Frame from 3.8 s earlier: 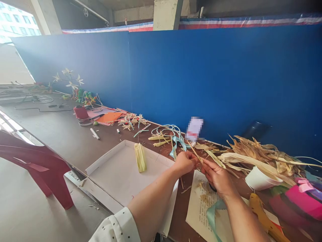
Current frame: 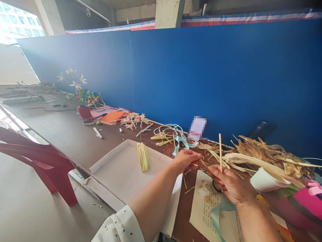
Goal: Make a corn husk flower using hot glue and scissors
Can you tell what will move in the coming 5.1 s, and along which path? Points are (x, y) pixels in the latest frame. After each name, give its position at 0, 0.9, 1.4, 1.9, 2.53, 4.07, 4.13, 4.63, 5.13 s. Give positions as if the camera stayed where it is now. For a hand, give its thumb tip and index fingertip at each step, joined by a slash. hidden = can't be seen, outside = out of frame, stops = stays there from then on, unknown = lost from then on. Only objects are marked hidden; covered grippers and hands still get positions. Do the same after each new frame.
thin wooden stick: (221, 153) (225, 151) (220, 152) (231, 152) (237, 153) (231, 154) stops
small corn husk flower piece: (204, 164) (208, 161) (207, 163) (212, 166) (211, 164) (208, 164) (208, 163) (210, 161) (209, 164)
left hand: (204, 154)/(200, 158) (210, 158)/(206, 159) (210, 161)/(204, 161) (213, 169)/(209, 169) (208, 169)/(206, 168) (205, 166)/(203, 167) (204, 165)/(202, 166) (205, 163)/(202, 164) (207, 166)/(204, 167)
right hand: (210, 167)/(211, 170) (210, 164)/(210, 161) (208, 164)/(208, 162) (214, 163)/(214, 164) (214, 161)/(216, 162) (212, 162)/(211, 161) unknown

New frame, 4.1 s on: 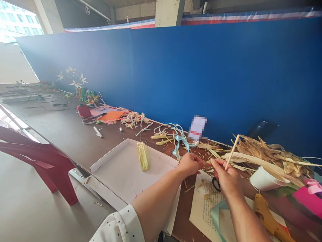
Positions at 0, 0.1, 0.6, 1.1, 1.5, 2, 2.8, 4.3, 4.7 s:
thin wooden stick: (231, 153) (231, 152) (232, 152) (232, 152) (241, 153) (226, 153) (229, 153) (198, 161) (198, 161)
small corn husk flower piece: (208, 163) (208, 162) (210, 160) (209, 163) (212, 162) (206, 163) (208, 162) (218, 167) (214, 163)
left hand: (205, 165)/(203, 166) (205, 164)/(203, 165) (205, 162)/(202, 163) (208, 166)/(205, 166) (204, 160)/(204, 160) (206, 164)/(203, 165) (209, 163)/(204, 166) (207, 155)/(204, 155) (211, 160)/(207, 160)

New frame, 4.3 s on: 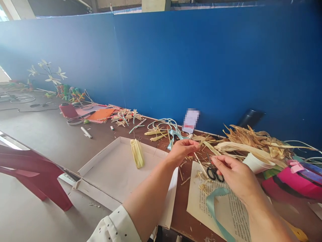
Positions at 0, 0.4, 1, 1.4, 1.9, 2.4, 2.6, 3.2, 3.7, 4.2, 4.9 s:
small corn husk flower piece: (211, 157) (208, 154) (203, 149) (203, 140) (211, 116) (209, 128) (211, 129) (196, 132) (194, 132) (215, 120) (239, 110)
left hand: (201, 146)/(198, 147) (205, 151)/(201, 151) (207, 151)/(200, 149) (200, 141)/(196, 139) (187, 137)/(186, 138) (190, 147)/(192, 143) (193, 149)/(195, 145) (185, 135)/(189, 141) (193, 148)/(196, 148) (174, 108)/(178, 112) (186, 183)/(183, 180)

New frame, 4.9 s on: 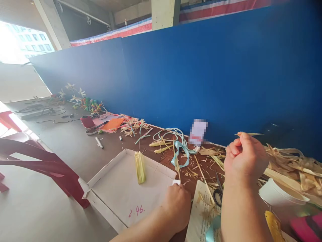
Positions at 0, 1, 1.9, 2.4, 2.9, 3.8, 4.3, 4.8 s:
small corn husk flower piece: (247, 134) (202, 147) (205, 148) stops
left hand: (187, 206)/(185, 202) (200, 144)/(197, 147) (204, 150)/(203, 151) stops
right hand: (243, 134)/(240, 136) (205, 146)/(205, 148) (209, 146)/(208, 148) (209, 148)/(209, 150) (208, 148)/(207, 150) stops

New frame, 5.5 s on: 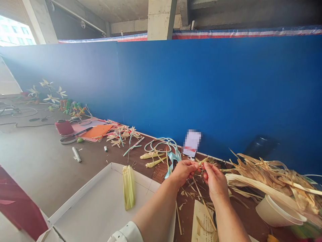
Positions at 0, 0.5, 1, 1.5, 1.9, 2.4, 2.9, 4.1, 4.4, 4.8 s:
left hand: (200, 164)/(201, 166) (201, 165)/(202, 169) (200, 164)/(201, 168) (201, 165)/(201, 169) (204, 167)/(202, 171) (203, 167)/(200, 170) (204, 169)/(202, 172) (202, 169)/(201, 171) (202, 170)/(201, 171) (205, 171)/(204, 172)

